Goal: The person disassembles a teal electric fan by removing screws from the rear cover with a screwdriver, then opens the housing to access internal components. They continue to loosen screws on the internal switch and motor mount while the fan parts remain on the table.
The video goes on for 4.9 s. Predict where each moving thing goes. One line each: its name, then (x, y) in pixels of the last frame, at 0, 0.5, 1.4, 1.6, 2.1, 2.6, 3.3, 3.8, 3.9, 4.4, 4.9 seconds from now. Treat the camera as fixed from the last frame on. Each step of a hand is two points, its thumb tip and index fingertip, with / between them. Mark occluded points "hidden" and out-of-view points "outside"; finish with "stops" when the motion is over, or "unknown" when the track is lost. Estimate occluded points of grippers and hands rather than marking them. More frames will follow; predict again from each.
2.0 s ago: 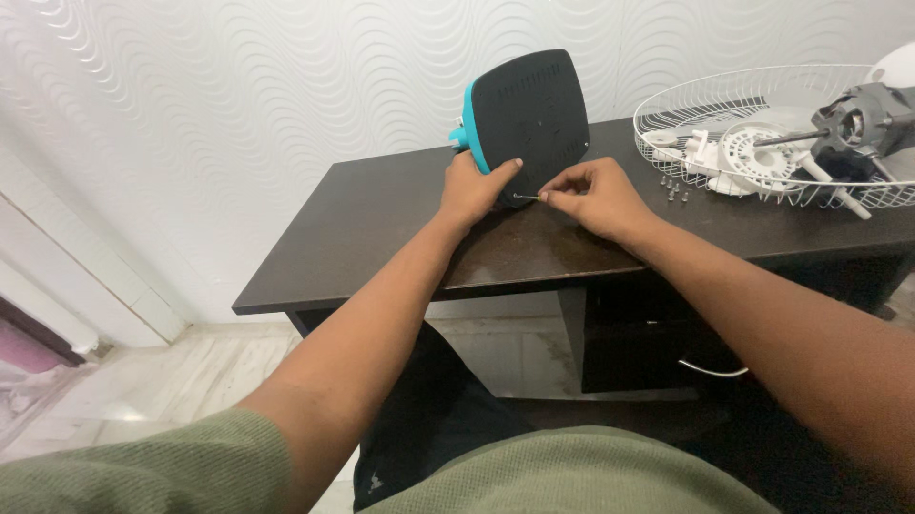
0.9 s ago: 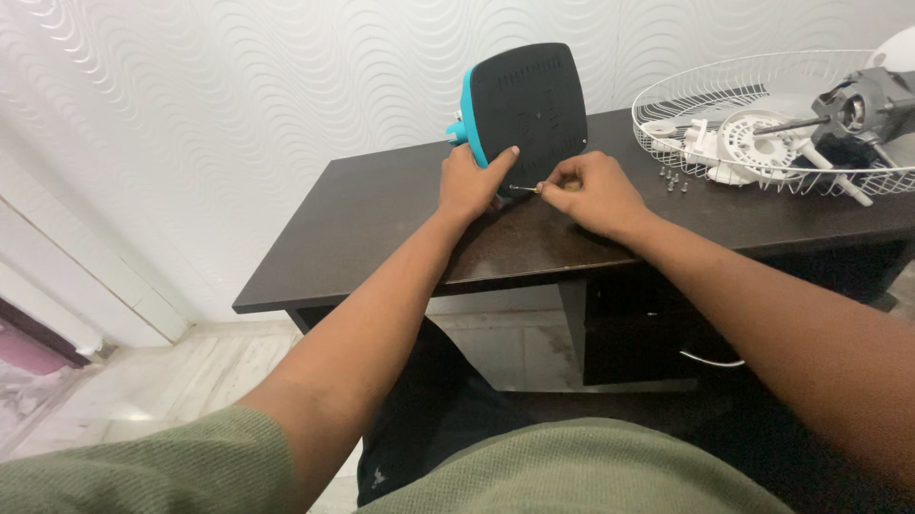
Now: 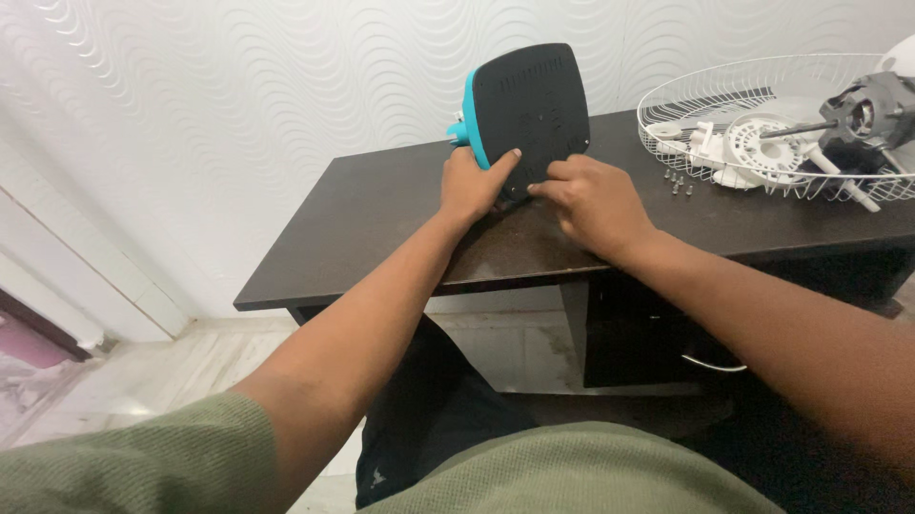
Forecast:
right hand: (552, 208)/(534, 197) (537, 192)/(555, 202) (531, 195)/(546, 192) (536, 194)/(548, 196) (537, 196)/(546, 192) stops

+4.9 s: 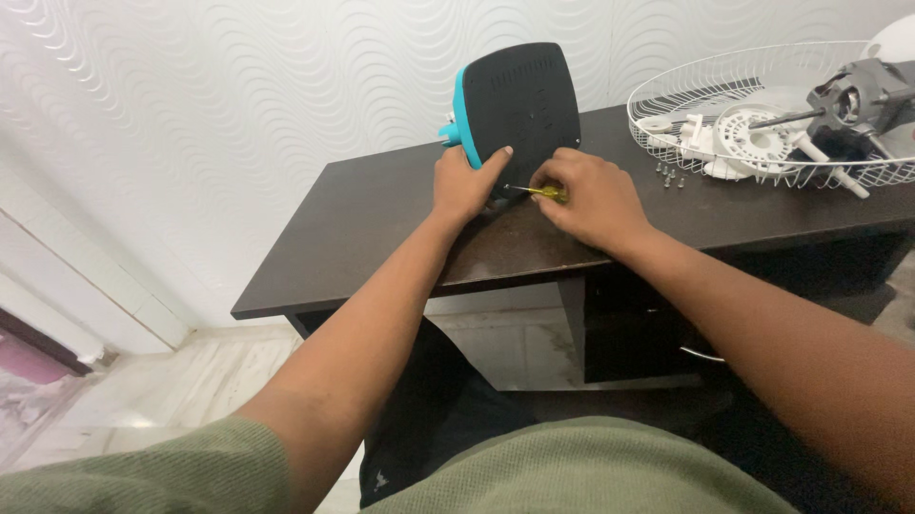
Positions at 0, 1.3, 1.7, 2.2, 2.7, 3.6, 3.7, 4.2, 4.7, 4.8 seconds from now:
black vented base cover: (522, 113) (523, 115) (524, 115) (538, 112) (531, 117) (519, 116) (518, 116) (513, 110) (475, 116) (451, 120)
yellow-handled screwdriver: (543, 191) (546, 203) (553, 187) (547, 180) (578, 159) (617, 150) (615, 154) (612, 154) (616, 144) (617, 144)
small silver screw: (506, 187) (510, 189) (511, 189) (525, 196) (552, 186) (592, 172) (596, 171) (597, 172) hidden hidden
left hand: (507, 151)/(493, 161) (509, 151)/(497, 166) (511, 148)/(498, 166) (522, 148)/(508, 178) (509, 142)/(499, 166) (493, 132)/(476, 159) (491, 129)/(475, 156) (478, 121)/(464, 162) (414, 120)/(402, 148) (386, 121)/(360, 145)
right hand: (536, 197)/(541, 190) (534, 206)/(542, 196) (543, 189)/(548, 182) (525, 197)/(541, 193) (558, 176)/(571, 173) (599, 168)/(603, 161) (599, 172)/(603, 166) (602, 174)/(601, 167) (604, 167)/(605, 155) (603, 165)/(604, 154)

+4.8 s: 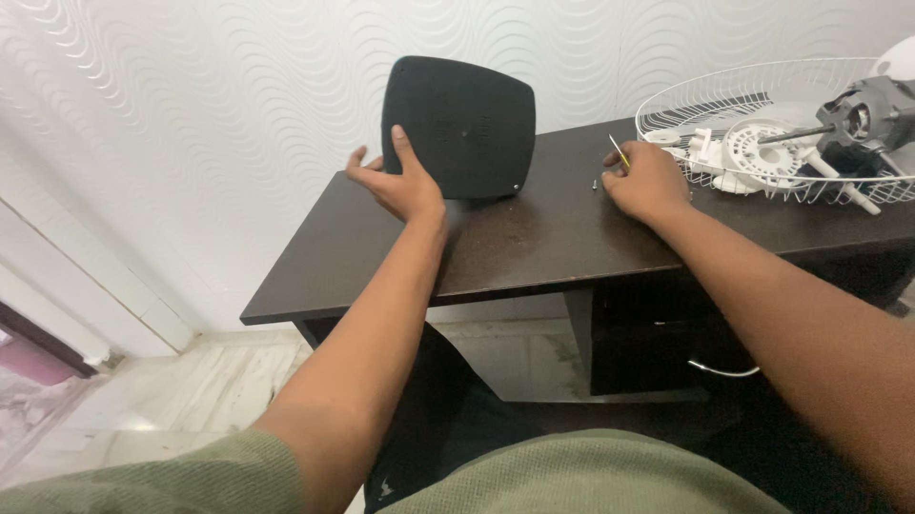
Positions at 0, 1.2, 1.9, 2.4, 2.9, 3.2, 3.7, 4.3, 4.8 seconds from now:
teal fan base housing: hidden (460, 115) (472, 125) stops
black vented base cover: (460, 128) (515, 113) stops
yellow-handled screwdriver: (623, 157) (590, 147) (562, 203) (562, 200) (563, 201) (559, 200) (546, 200) (562, 199) (557, 197)
small silver screw: (516, 187) (516, 187) (516, 187) (528, 207) (529, 206) (529, 208) (528, 208) (530, 205) (535, 203)
left hand: (397, 128)/(370, 150) (508, 134)/(487, 122) (520, 164)/(501, 150) stops
right hand: (610, 177)/(611, 166) (600, 161)/(585, 153) (550, 206)/(551, 200) (547, 205)/(549, 198) (549, 206)/(551, 197) (546, 204)/(551, 196) (546, 203)/(551, 198) (547, 193)/(563, 192) (550, 207)/(551, 194)

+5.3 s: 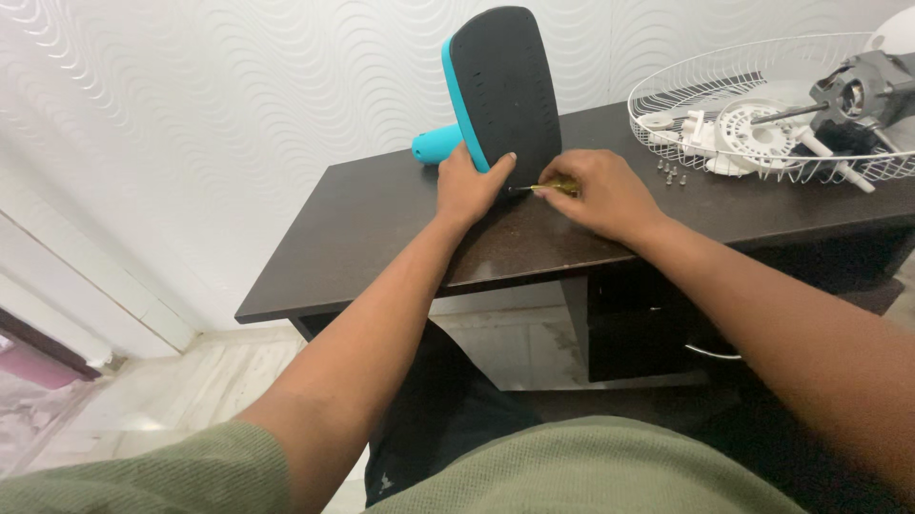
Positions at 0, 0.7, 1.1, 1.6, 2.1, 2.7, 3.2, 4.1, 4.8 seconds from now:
black vented base cover: (506, 97) (505, 95) (505, 97) (506, 96) (506, 95) (507, 95) (507, 97) (506, 97) (528, 99)
small silver screw: (510, 188) (510, 189) (509, 189) (508, 189) (510, 188) (509, 187) (509, 188) (509, 187) (527, 198)
left hand: (511, 157)/(488, 143) (510, 156)/(488, 141) (509, 156)/(487, 141) (510, 157)/(488, 141) (510, 155)/(488, 141) (509, 155)/(489, 141) (510, 155)/(486, 141) (510, 155)/(487, 141) (523, 147)/(507, 160)
right hand: (539, 193)/(547, 182) (537, 201)/(549, 184) (536, 200)/(548, 186) (536, 193)/(548, 187) (544, 193)/(547, 183) (540, 196)/(547, 185) (540, 197)/(546, 184) (545, 196)/(544, 185) (528, 210)/(543, 194)

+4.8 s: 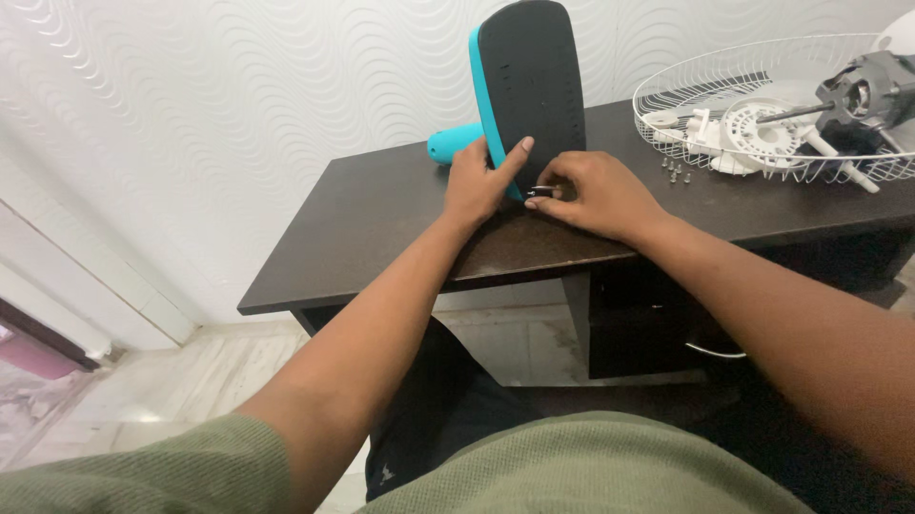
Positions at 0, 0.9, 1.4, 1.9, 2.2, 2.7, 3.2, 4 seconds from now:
teal fan base housing: (483, 117) (469, 111) (468, 112) (469, 112) (467, 113) (469, 112) (444, 106) (500, 120)
black vented base cover: (533, 94) (521, 100) (520, 100) (519, 100) (518, 100) (519, 98) (486, 87) (537, 134)
yellow-handled screwdriver: (550, 190) (588, 156) (647, 139) (641, 119) (603, 132) (603, 127) (568, 121) (612, 104)
small silver screw: (530, 194) (569, 158) (592, 151) (603, 129) (603, 142) (604, 161) stops
left hand: (527, 143)/(511, 156) (508, 133)/(493, 151) (507, 133)/(492, 151) (507, 132)/(493, 151) (504, 135)/(491, 153) (504, 136)/(489, 149) (476, 131)/(433, 124) (438, 131)/(420, 115)
right hand: (532, 206)/(547, 190) (571, 160)/(580, 159) (597, 148)/(609, 144) (606, 134)/(608, 131) (615, 152)/(605, 152) (615, 140)/(597, 142) (540, 120)/(540, 111) (579, 52)/(581, 45)

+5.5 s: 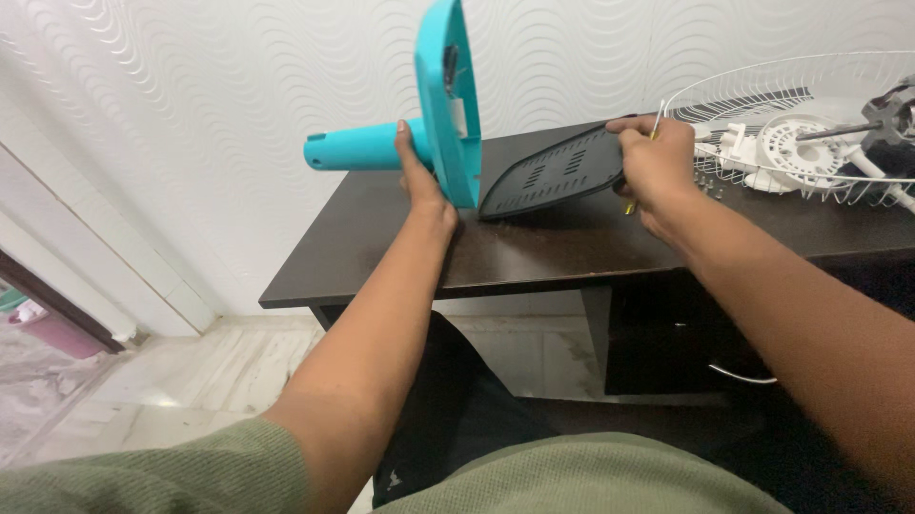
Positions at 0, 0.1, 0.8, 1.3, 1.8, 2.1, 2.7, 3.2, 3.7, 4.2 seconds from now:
teal fan base housing: (436, 121) (415, 112) (413, 115) (415, 116) (414, 115) (416, 115) (415, 115) (417, 112) (429, 105) (470, 99)
black vented base cover: (555, 173) (549, 173) (539, 200) (539, 200) (539, 200) (539, 200) (539, 200) (540, 198) (577, 181) (613, 161)
yellow-handled screwdriver: (650, 140) (635, 152) (647, 138) (635, 159) (616, 145) (589, 170) (620, 162) (605, 177) (627, 170) (585, 175)
small silver screw: (626, 178) (626, 178) (626, 178) (601, 189) (577, 200) (563, 206) (566, 202) (566, 202) (566, 202) hidden
small silver screw: (632, 173) (632, 173) (632, 173) (616, 181) (590, 192) (567, 203) (582, 199) (582, 199) (582, 199) hidden
small silver screw: (616, 181) (616, 181) (616, 181) (616, 181) (616, 181) (615, 182) (612, 182) (587, 188) hidden hidden
left hand: (401, 126)/(429, 138) (382, 132)/(423, 123) (384, 140)/(433, 118) (388, 136)/(434, 118) (389, 137)/(435, 118) (389, 139)/(435, 118) (389, 137)/(435, 118) (391, 135)/(437, 115) (430, 138)/(451, 126) (430, 125)/(486, 124)
right hand: (623, 136)/(607, 129) (609, 146)/(597, 144) (629, 165)/(634, 148) (626, 186)/(635, 175) (600, 171)/(606, 164) (574, 197)/(566, 186) (620, 182)/(623, 171) (597, 189)/(598, 179) (649, 190)/(649, 178) (550, 152)/(552, 186)

